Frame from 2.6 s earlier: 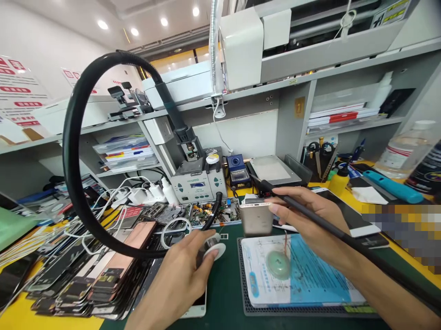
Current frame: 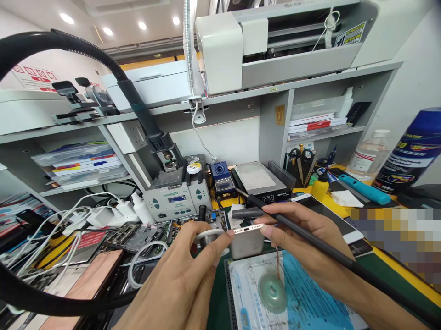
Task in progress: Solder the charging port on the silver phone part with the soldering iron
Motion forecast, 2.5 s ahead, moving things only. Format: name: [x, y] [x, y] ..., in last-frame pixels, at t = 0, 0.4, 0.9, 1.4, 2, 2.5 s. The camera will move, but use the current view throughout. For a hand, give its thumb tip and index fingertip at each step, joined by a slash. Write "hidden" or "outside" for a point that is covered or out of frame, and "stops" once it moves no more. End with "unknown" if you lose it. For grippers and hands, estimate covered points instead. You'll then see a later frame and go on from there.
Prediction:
black soldering iron: [296, 229] [297, 228] [294, 227] [339, 205] [331, 215] [328, 218]
right hand: [264, 225]/[262, 209] [263, 225]/[262, 209] [264, 224]/[261, 208] [314, 186]/[298, 191] [309, 201]/[298, 205] [309, 208]/[307, 212]

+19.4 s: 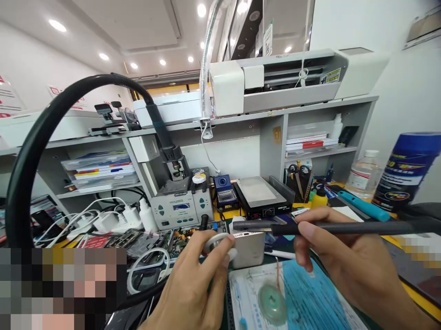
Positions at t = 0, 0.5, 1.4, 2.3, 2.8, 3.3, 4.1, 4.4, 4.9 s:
black soldering iron: [331, 228] [313, 237] [310, 242] [307, 247] stops
right hand: [303, 225]/[299, 224] [298, 232]/[296, 233] [293, 238]/[295, 237] [293, 239]/[293, 243] [295, 240]/[292, 244] [292, 240]/[292, 242] [292, 241]/[293, 244] stops

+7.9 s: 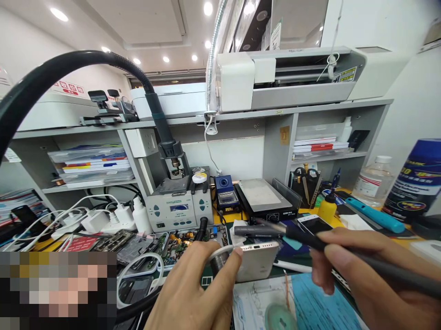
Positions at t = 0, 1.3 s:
white solder wire spool: [223, 259] [207, 308]
left hand: [217, 275]/[240, 253] [201, 317]/[211, 287]

